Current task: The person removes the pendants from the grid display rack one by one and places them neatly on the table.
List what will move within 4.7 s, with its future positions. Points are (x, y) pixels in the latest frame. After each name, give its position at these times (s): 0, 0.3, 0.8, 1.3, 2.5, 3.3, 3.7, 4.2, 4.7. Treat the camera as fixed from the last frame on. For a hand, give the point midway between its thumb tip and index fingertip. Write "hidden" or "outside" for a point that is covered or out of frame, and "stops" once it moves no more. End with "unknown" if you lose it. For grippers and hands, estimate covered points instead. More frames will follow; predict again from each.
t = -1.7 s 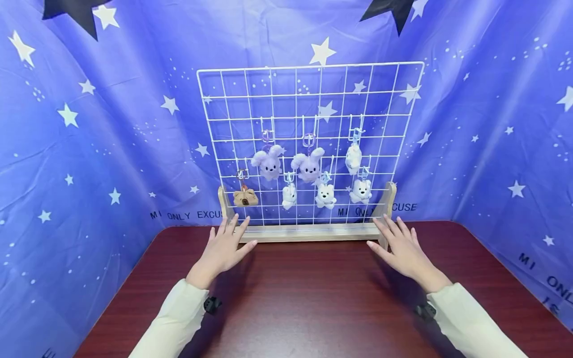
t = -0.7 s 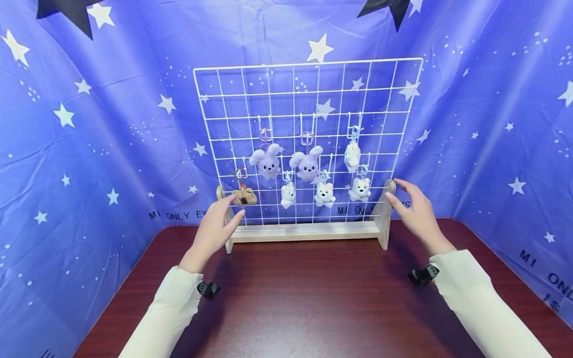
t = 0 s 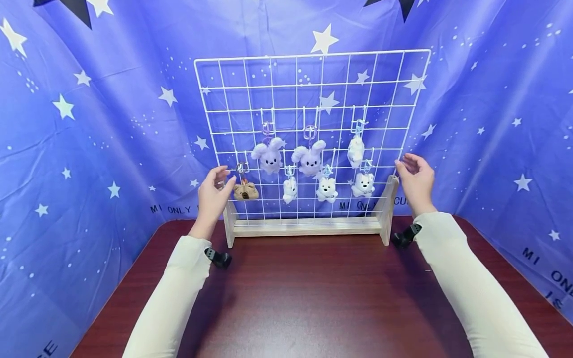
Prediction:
brown capybara plush keychain: (245, 191) (245, 191) (246, 191) (249, 190) (248, 190) (245, 190) (246, 193) (274, 207) (304, 227)
left hand: (233, 172) (236, 171) (242, 171) (245, 171) (243, 172) (239, 170) (240, 171) (270, 185) (303, 205)

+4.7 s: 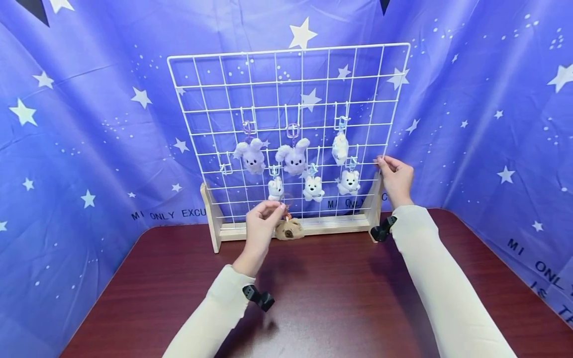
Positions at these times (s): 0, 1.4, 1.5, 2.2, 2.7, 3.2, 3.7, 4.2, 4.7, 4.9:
brown capybara plush keychain: (289, 230) (348, 264) (350, 265) (348, 260) stops
left hand: (288, 206) (353, 246) (354, 248) (351, 246) (347, 245) (332, 233) (305, 204) (270, 168) (245, 136) (244, 129)

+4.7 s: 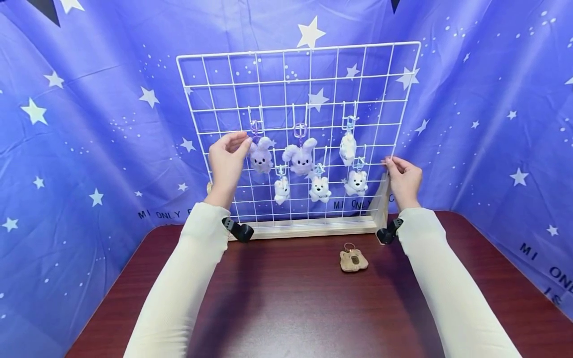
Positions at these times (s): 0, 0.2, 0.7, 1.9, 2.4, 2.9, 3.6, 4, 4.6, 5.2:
purple bunny plush keychain: (261, 156) (261, 156) (261, 156) (259, 155) (256, 163) (272, 196) (303, 242) (317, 262) (330, 271) (330, 265)
left hand: (252, 136) (251, 129) (256, 128) (255, 127) (250, 132) (267, 170) (305, 221) (319, 242) (334, 253) (333, 241)

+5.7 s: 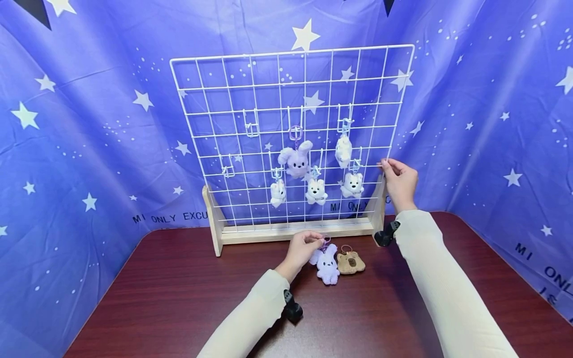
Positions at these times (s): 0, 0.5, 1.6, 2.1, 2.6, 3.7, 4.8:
white bear plush keychain: (278, 193) (278, 193) (278, 193) (278, 193) (280, 194) (279, 196) (291, 250)
left hand: (328, 242) (323, 245) (288, 196) (276, 177) (282, 175) (282, 177) (295, 232)

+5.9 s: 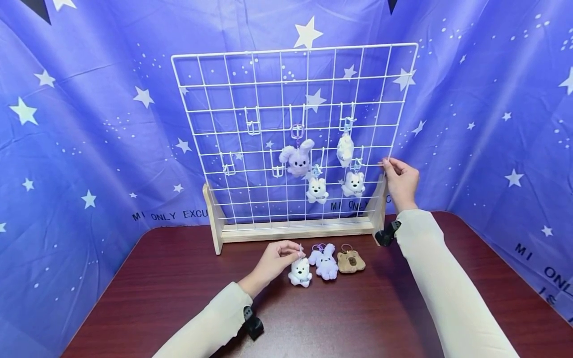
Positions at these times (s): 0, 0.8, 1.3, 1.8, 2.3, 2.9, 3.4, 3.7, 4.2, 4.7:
left hand: (306, 254) (306, 250) (306, 248) (299, 226) (292, 190) (287, 151) (292, 136) (293, 132) stops

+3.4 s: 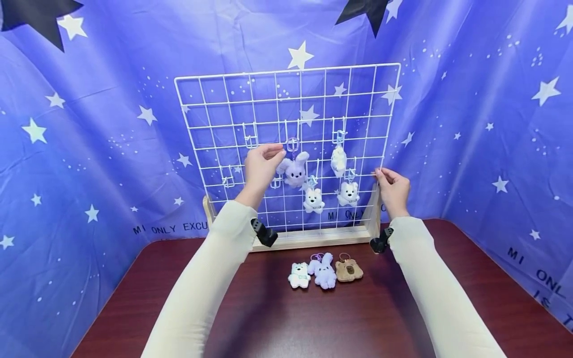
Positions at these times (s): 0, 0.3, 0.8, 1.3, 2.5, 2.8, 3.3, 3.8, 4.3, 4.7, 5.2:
purple bunny plush keychain: (295, 171) (295, 171) (295, 172) (295, 171) (295, 171) (296, 171) (294, 186) (282, 218) (272, 250) (270, 268) (276, 285)
left hand: (287, 148) (288, 144) (291, 145) (292, 144) (293, 142) (292, 143) (288, 158) (277, 192) (268, 226) (267, 248) (275, 263)

